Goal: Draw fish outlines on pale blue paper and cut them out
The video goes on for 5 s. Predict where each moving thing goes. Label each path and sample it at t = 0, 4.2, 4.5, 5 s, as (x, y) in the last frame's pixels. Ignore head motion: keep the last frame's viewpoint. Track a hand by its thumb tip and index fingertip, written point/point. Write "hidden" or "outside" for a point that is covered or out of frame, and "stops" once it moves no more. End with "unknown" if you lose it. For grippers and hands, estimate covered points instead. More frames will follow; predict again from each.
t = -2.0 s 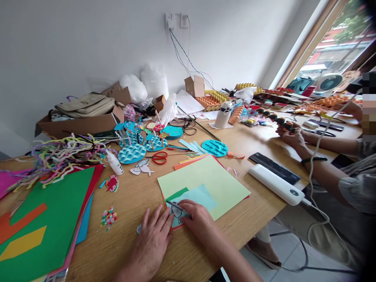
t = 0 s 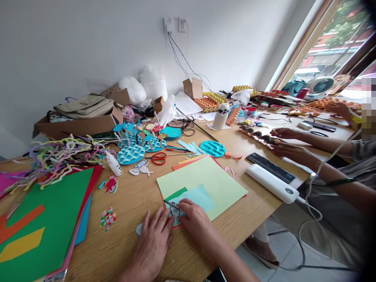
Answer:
pen with black ends: (175, 206) (224, 198) (218, 192) (210, 189)
large pale green sheet: (204, 183) hidden (197, 180) (197, 179)
right hand: (183, 216)/(175, 215) (220, 198)/(219, 202) (217, 195)/(213, 196) (212, 195)/(206, 188)

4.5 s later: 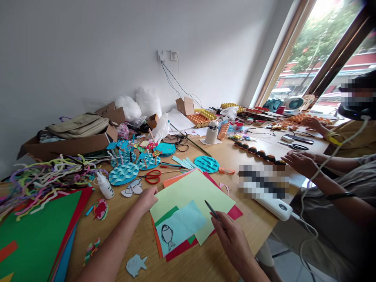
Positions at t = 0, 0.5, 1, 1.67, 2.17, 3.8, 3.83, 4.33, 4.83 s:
pen with black ends: (214, 213) (206, 211) (194, 238) (174, 256) (199, 249) (154, 224) (154, 224) (166, 213) (164, 211)
left hand: (159, 195)/(157, 190) (145, 238)/(164, 236) (147, 254)/(164, 253) (145, 259)/(155, 262) (141, 261)/(160, 249) unknown
right hand: (213, 217)/(209, 218) (208, 217)/(202, 210) (189, 230)/(184, 223) (177, 274)/(170, 276) (199, 241)/(189, 242) (154, 221)/(147, 223) (154, 221)/(147, 223) (164, 200)/(160, 201) (163, 202)/(159, 202)

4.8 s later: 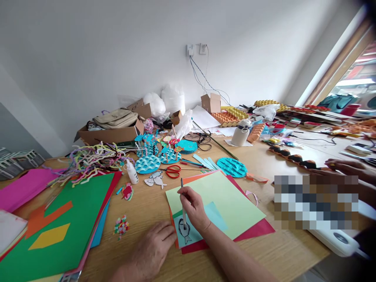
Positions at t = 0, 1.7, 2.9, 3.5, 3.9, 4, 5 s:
pen with black ends: (183, 205) (197, 213) (212, 233) (207, 224) (202, 239) (200, 239) (197, 238)
left hand: (167, 244)/(183, 239) (178, 260)/(180, 254) unknown
right hand: (182, 196)/(178, 196) (189, 203)/(185, 201) (197, 223)/(193, 221) (190, 216)/(186, 218) (193, 236)/(182, 224) (192, 238)/(181, 226) (189, 239)/(179, 226)

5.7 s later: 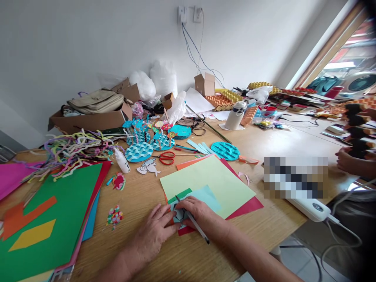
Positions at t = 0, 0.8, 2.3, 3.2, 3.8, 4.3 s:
pen with black ends: (193, 219) (198, 211) (198, 212) stops
right hand: (182, 224)/(175, 212) (185, 217)/(181, 218) (189, 219)/(185, 221) (188, 220)/(184, 221) (186, 219)/(182, 220) (186, 220)/(180, 220)

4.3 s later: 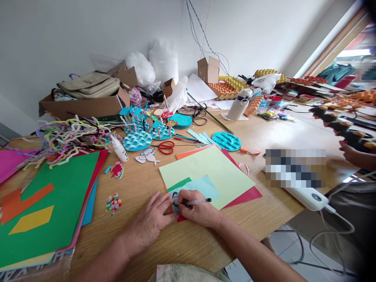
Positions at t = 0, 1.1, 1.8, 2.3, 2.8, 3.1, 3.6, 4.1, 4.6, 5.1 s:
pen with black ends: (196, 202) (197, 202) (195, 203) (194, 204) (193, 204) (193, 204) (200, 203) (192, 209) (191, 212) (191, 209)
right hand: (185, 207)/(179, 208) (188, 209)/(185, 209) (185, 208)/(182, 209) (183, 207)/(178, 208) (181, 205)/(178, 206) (182, 205)/(178, 205) (184, 196)/(178, 197) (181, 204)/(173, 199) (179, 205)/(173, 199) (181, 203)/(174, 195)

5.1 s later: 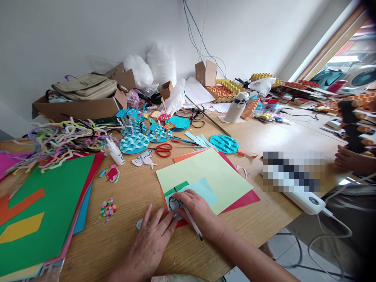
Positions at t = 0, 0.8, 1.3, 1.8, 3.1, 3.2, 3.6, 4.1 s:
pen with black ends: (189, 214) (186, 212) (185, 213) (185, 213) (184, 214) (185, 214) (182, 217) (182, 216)

